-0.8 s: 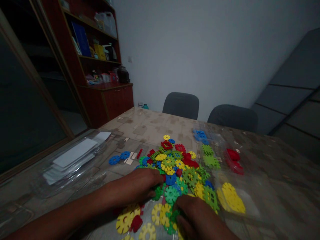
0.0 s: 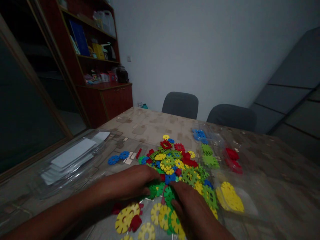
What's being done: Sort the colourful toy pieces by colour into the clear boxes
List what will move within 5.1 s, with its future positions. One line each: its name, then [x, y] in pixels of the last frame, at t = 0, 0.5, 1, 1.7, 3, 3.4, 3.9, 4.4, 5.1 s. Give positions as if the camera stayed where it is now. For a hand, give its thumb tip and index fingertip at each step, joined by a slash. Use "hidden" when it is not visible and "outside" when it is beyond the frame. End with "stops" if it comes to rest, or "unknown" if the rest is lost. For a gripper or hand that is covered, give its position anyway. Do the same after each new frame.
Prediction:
bunch of green snowflake pieces: [170, 197] [170, 205] [170, 207] [169, 197] [215, 136] stops
left hand: [146, 192]/[157, 190] [149, 198]/[164, 186] [151, 202]/[165, 190] [161, 204]/[166, 194] [158, 170]/[160, 170] [132, 181]/[140, 169] [140, 185]/[149, 176] [133, 195]/[151, 188] [139, 188]/[143, 187]
right hand: [175, 202]/[167, 190] [177, 209]/[171, 200] [177, 211]/[174, 205] [174, 202]/[174, 199] unknown

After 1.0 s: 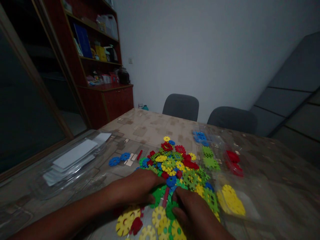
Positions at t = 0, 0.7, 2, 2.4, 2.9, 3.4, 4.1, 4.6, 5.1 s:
bunch of green snowflake pieces: [171, 209] [170, 199] [215, 138] stops
bunch of green snowflake pieces: hidden hidden hidden hidden hidden [176, 220] [177, 222] [177, 222] [179, 227]
left hand: [151, 204]/[166, 192] [161, 207]/[167, 197] [159, 172]/[161, 172] [133, 183]/[141, 171] [141, 187]/[150, 178] [134, 197]/[151, 191] [140, 190]/[144, 189] [147, 193]/[158, 191] [150, 201]/[165, 183]
right hand: [178, 214]/[174, 208] [175, 205]/[175, 201] unknown

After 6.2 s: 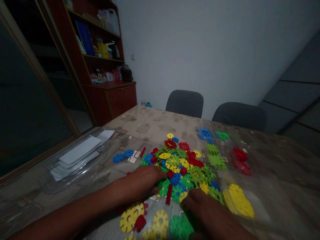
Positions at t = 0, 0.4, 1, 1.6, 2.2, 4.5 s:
bunch of green snowflake pieces: [181, 227] [176, 228] [186, 219] [187, 222] [184, 221] [224, 136]
left hand: [157, 192]/[169, 183] [155, 196]/[163, 187] [158, 194]/[158, 191] [147, 190]/[150, 191] [142, 199]/[153, 190] [154, 155]/[158, 152]
right hand: [198, 239]/[185, 212] outside/[180, 221] [198, 219]/[190, 218] [199, 234]/[190, 209] [194, 238]/[185, 210] unknown

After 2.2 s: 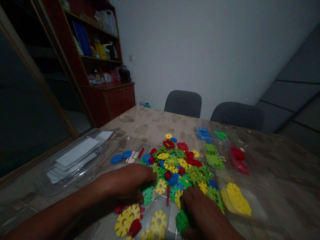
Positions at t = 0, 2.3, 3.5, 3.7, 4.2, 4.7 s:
bunch of green snowflake pieces: [182, 221] [221, 136] stops
left hand: [141, 199]/[151, 190] [152, 155]/[157, 152] [153, 170]/[161, 159] [155, 172]/[160, 168] [157, 186]/[169, 162] unknown

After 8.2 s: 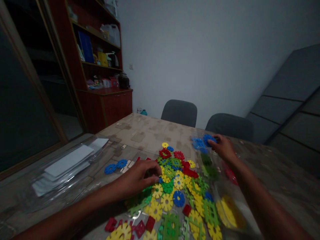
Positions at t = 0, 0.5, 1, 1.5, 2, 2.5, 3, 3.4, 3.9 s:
bunch of blue snowflake pieces: [210, 141] [198, 144] stops
blue snowflake disc: [110, 169] hidden hidden hidden [113, 174] [124, 171] [138, 168] [140, 168] [162, 189]
blue snowflake disc: [122, 164] [121, 164] [121, 164] [130, 167] [115, 172] [125, 170] [140, 167] [141, 168] [162, 188]
blue snowflake disc: [178, 199] [178, 199] [177, 200] [176, 199] [176, 197] [174, 198] [172, 195] [172, 193] [166, 191]
left hand: [158, 180]/[160, 180] [131, 178]/[138, 169] [110, 173]/[122, 162] [125, 170]/[131, 163] [105, 175]/[118, 169] [119, 174]/[125, 168] [133, 175]/[143, 167] [136, 172]/[136, 168] [158, 198]/[156, 188]
right hand: [206, 140]/[207, 139] [203, 146]/[200, 146] [187, 207]/[177, 202] [186, 208]/[176, 201] [185, 208]/[175, 196] [183, 201]/[175, 197] [180, 196]/[175, 201] [175, 195]/[173, 202] [168, 194]/[168, 193]

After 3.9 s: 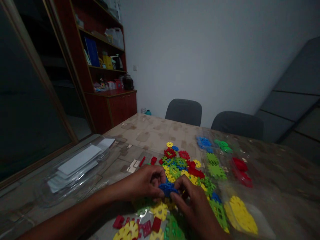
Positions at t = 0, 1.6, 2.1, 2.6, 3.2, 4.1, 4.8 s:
left hand: [164, 197]/[162, 187] [148, 189]/[156, 177] [160, 184]/[171, 174] [162, 184]/[167, 183] [162, 185]/[172, 181] [162, 188]/[165, 186] [166, 196]/[164, 188]

